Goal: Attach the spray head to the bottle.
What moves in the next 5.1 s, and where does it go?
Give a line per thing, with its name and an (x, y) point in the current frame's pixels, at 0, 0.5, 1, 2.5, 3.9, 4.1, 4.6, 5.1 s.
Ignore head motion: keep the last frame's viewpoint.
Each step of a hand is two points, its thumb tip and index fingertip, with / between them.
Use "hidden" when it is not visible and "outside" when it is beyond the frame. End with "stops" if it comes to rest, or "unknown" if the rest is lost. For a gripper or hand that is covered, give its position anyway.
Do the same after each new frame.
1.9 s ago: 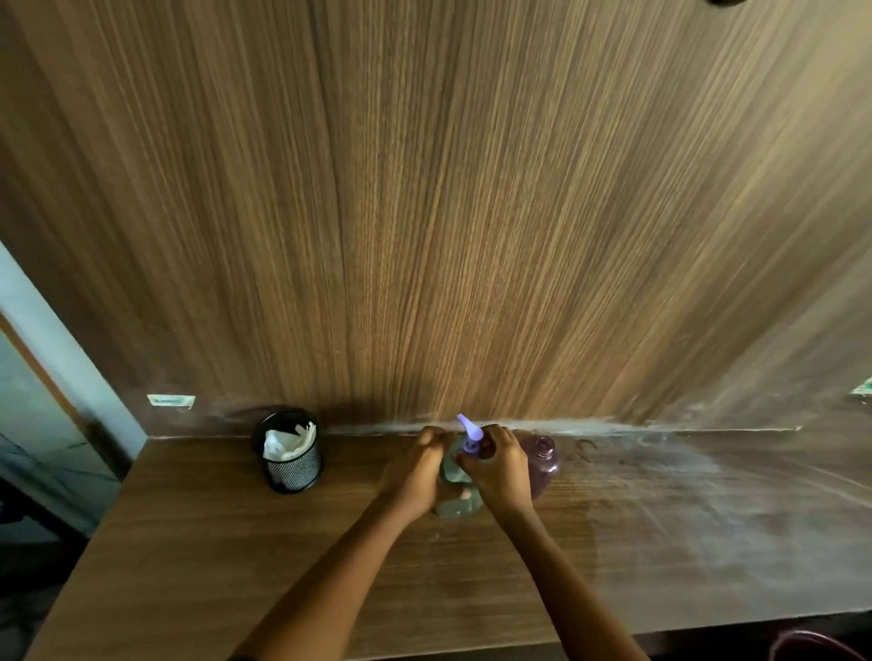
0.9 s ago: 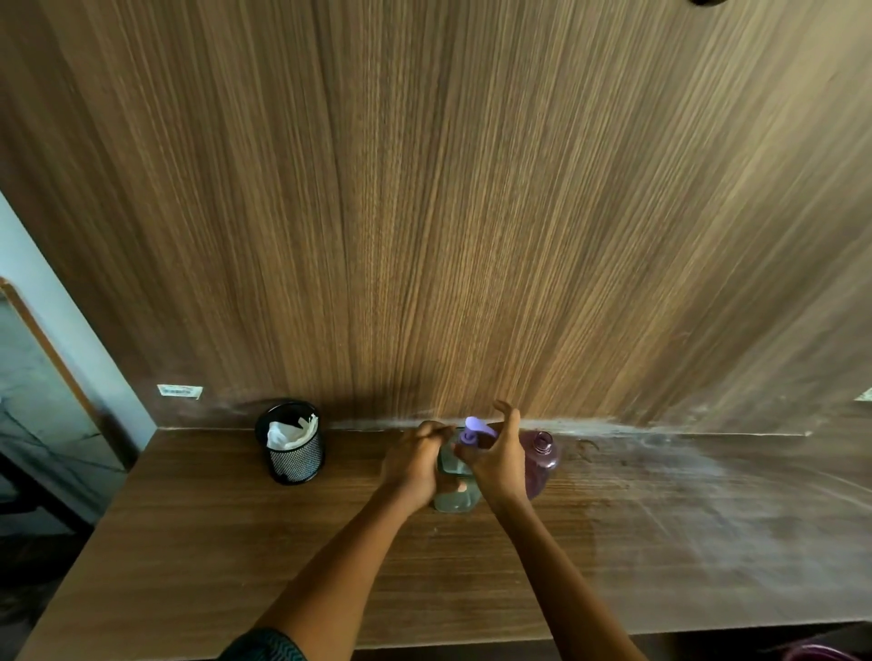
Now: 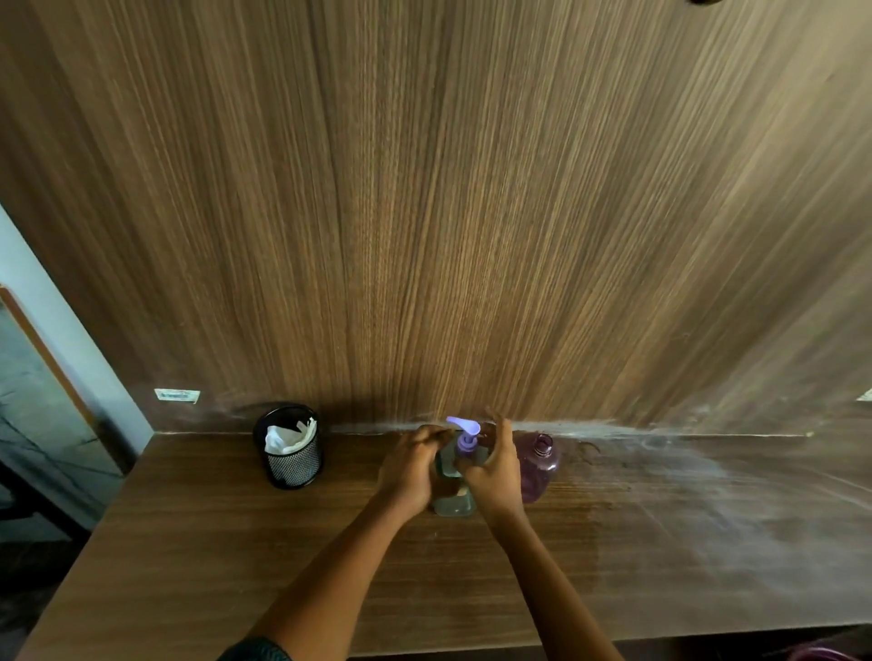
purple pump spray head: (467, 433) (470, 438) (472, 433) (469, 432) (608, 385) (624, 394) (561, 424) (551, 430)
left hand: (449, 470)/(453, 430) (457, 470)/(454, 431) (458, 469)/(455, 427) (467, 478)/(454, 426) (467, 483)/(449, 419) (469, 480)/(450, 417) (467, 480)/(448, 414) (554, 470)/(533, 399)
right hand: (453, 459)/(480, 415) (461, 457)/(459, 438) (460, 450)/(465, 432) (448, 455)/(465, 433) (584, 397)/(586, 395) (599, 406)/(601, 396) (547, 442)/(549, 428) (544, 448)/(539, 440)

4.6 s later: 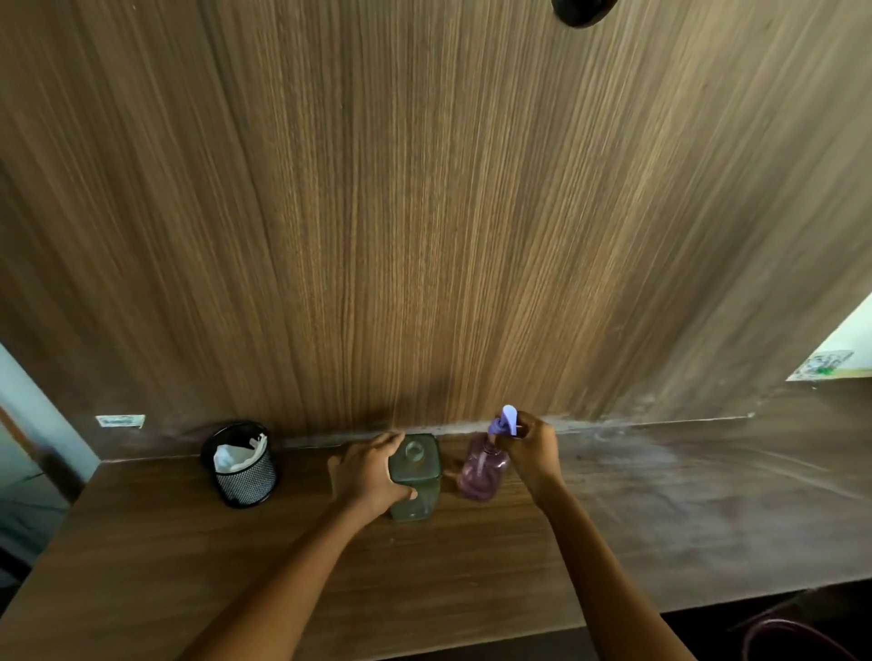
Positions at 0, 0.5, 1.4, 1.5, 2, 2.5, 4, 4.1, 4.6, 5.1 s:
left hand: (417, 483)/(398, 419) (498, 466)/(477, 399) (484, 442)/(495, 443) (487, 447)/(493, 438) (472, 439)/(491, 439) (473, 443)/(490, 446) (478, 438)/(499, 443) (476, 442)/(496, 449) (474, 443)/(497, 450) (473, 444)/(492, 443)
right hand: (493, 440)/(494, 426) (492, 446)/(487, 438) (483, 443)/(494, 422) (493, 448)/(486, 432) (488, 447)/(484, 430) (476, 443)/(496, 424) (487, 445)/(490, 435) (482, 438)/(494, 434) (483, 439)/(494, 433) (486, 445)/(493, 432)

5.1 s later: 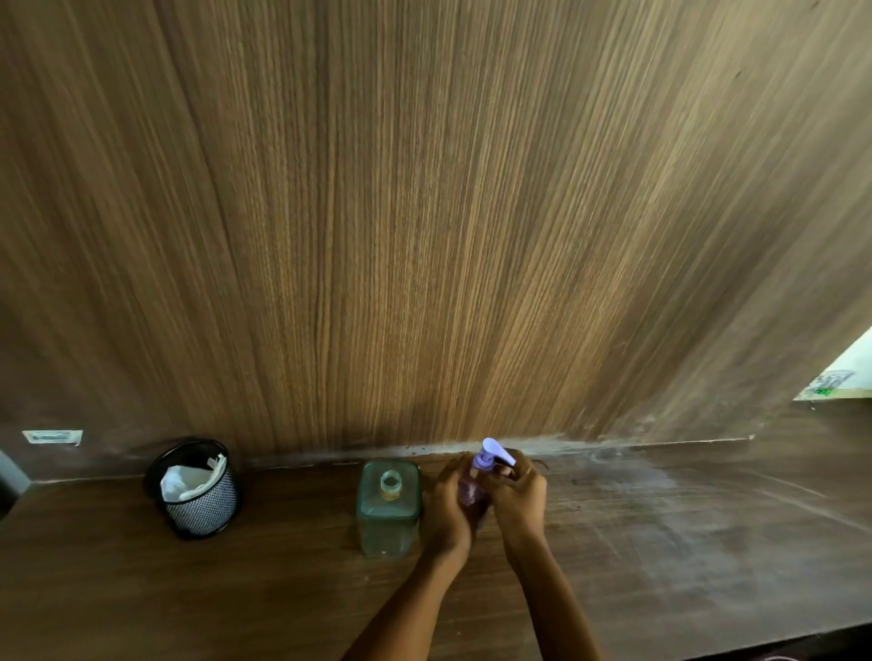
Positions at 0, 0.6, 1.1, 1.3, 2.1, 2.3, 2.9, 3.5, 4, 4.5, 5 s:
purple pump spray head: (489, 454) (485, 452) (484, 449) (486, 451) (487, 452) (486, 452) (484, 453) (486, 453) (486, 450) (493, 447) (516, 464)
round purple bottle: (471, 489) (473, 488) (470, 488) (472, 489) (472, 491) (469, 490) (471, 491) (471, 491) (469, 489) (478, 496) (500, 518)
left hand: (462, 470)/(482, 469) (472, 476)/(477, 461) (464, 476)/(482, 481) (467, 475)/(479, 472) (469, 476)/(486, 468) (457, 470)/(478, 470) (463, 474)/(475, 467) (473, 484)/(476, 473) (459, 472)/(478, 484) (492, 498)/(487, 478) (490, 529)/(505, 496)
right hand: (476, 472)/(484, 458) (493, 489)/(504, 458) (470, 464)/(484, 462) (470, 473)/(489, 446) (477, 474)/(482, 456) (467, 469)/(489, 457) (471, 476)/(485, 440) (478, 485)/(486, 448) (470, 461)/(479, 459) (478, 468)/(481, 458) (511, 482)/(504, 444)

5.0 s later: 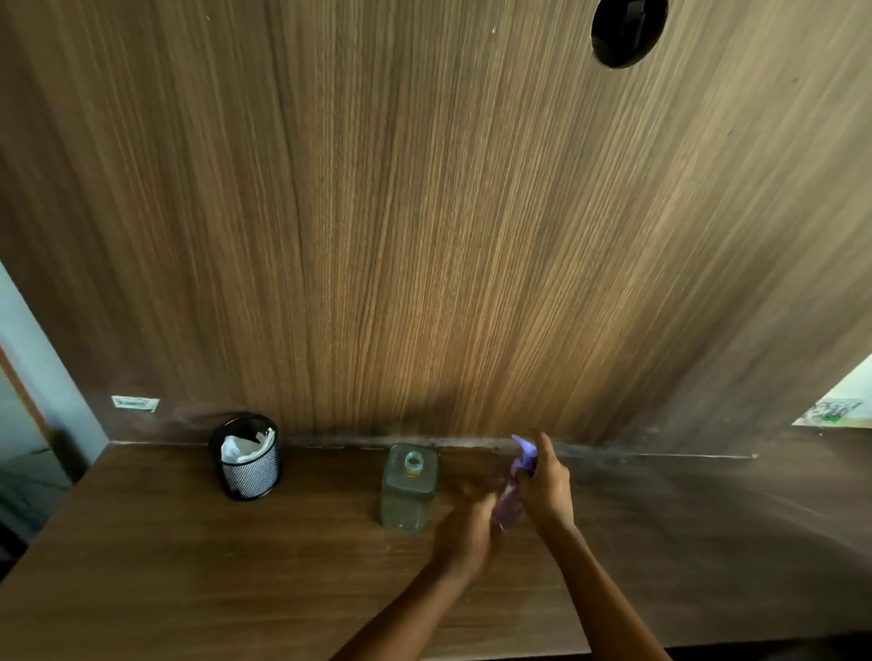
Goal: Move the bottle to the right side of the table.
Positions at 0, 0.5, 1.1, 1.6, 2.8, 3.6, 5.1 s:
purple pump spray head: (526, 455) (557, 484) (559, 488) (561, 485) stops
round purple bottle: (510, 500) (531, 527) (535, 525) (539, 521) (532, 520) stops
square green bottle: (409, 487) (409, 487) (372, 498) stops
left hand: (501, 507)/(515, 481) (421, 507)/(390, 418) (383, 524)/(347, 464) (363, 610)/(280, 565) outside/(294, 578) stops
right hand: (521, 470)/(516, 437) (549, 500)/(554, 470) (524, 521)/(563, 469) (533, 528)/(567, 471) (533, 522)/(561, 465) stops

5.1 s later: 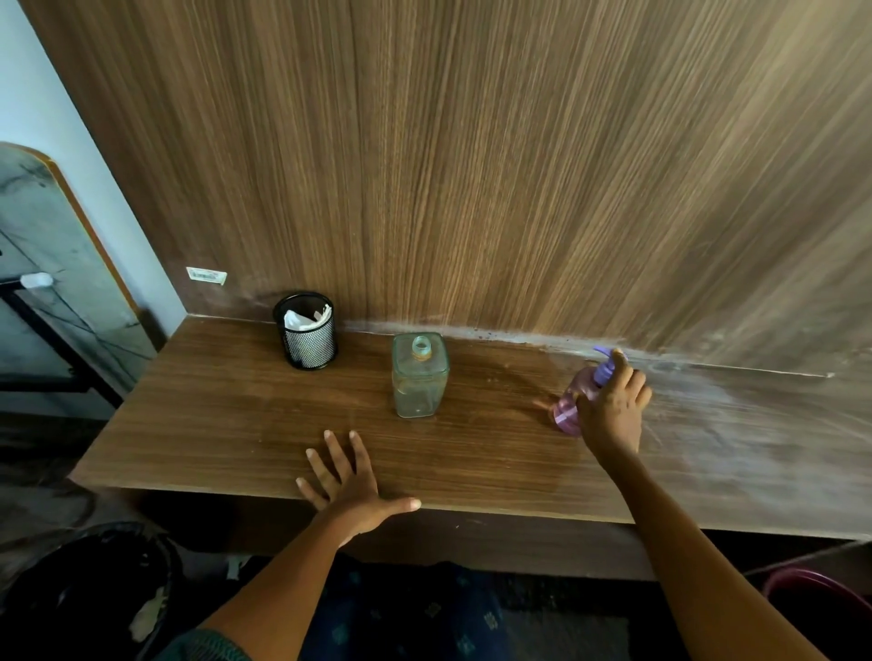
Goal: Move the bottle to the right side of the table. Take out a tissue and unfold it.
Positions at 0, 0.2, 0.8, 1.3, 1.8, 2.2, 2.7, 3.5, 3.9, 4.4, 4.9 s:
purple pump spray head: (606, 367) (607, 366) (606, 367) (607, 367) (626, 338) (625, 314) stops
round purple bottle: (576, 402) (576, 401) (577, 402) (577, 403) (598, 382) (602, 352) stops
white tissue: (302, 320) (302, 320) (302, 320) (302, 320) (302, 320) (302, 320) (302, 320) (289, 320) (293, 305) (368, 329) (421, 408)
left hand: (426, 505)/(353, 431) (425, 506)/(354, 433) (426, 505)/(355, 432) (426, 506)/(353, 432) (427, 504)/(355, 431) (426, 505)/(354, 431) (423, 504)/(353, 431) (409, 486)/(344, 427) (407, 488)/(354, 432) (373, 440)/(364, 430) (381, 384)/(376, 377)
right hand: (583, 400)/(613, 356) (579, 399)/(614, 352) (580, 397)/(611, 356) (576, 397)/(612, 355) (587, 369)/(627, 357) (595, 353)/(609, 349) (575, 343)/(604, 325) (291, 314)/(299, 316) (308, 276)/(305, 280) (412, 318)/(385, 310) (449, 395)/(442, 387)

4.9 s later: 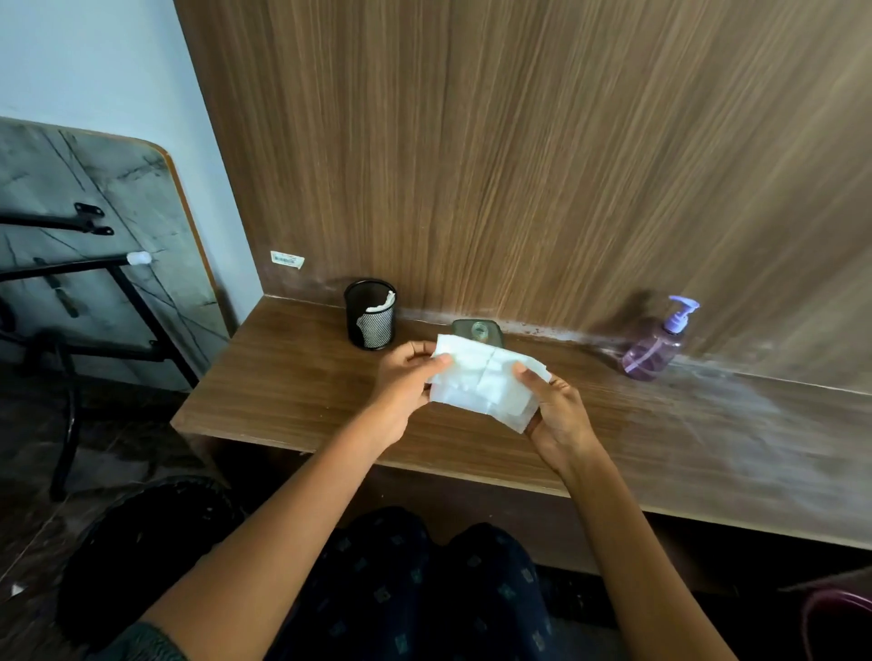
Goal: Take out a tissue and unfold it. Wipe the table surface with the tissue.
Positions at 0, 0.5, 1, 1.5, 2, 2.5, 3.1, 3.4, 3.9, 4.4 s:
white tissue: (485, 380) (494, 380) (441, 378) (404, 371) (390, 365) (401, 378) (500, 424) (539, 425) (537, 438) (577, 428)
left hand: (450, 357)/(446, 350) (496, 394)/(486, 366) (392, 325)/(406, 334) (339, 335)/(352, 338) (314, 344)/(323, 360) (388, 363)/(399, 355) (454, 411)/(459, 382) (461, 405)/(467, 384) (482, 390)/(447, 328) (498, 359)/(468, 315)
right hand: (511, 371)/(503, 364) (494, 369)/(497, 361) (479, 353)/(473, 351) (479, 342)/(467, 344) (438, 303)/(442, 329) (401, 321)/(403, 316) (528, 394)/(510, 405) (566, 405)/(553, 401) (561, 423)/(554, 413) (546, 406)/(570, 387)

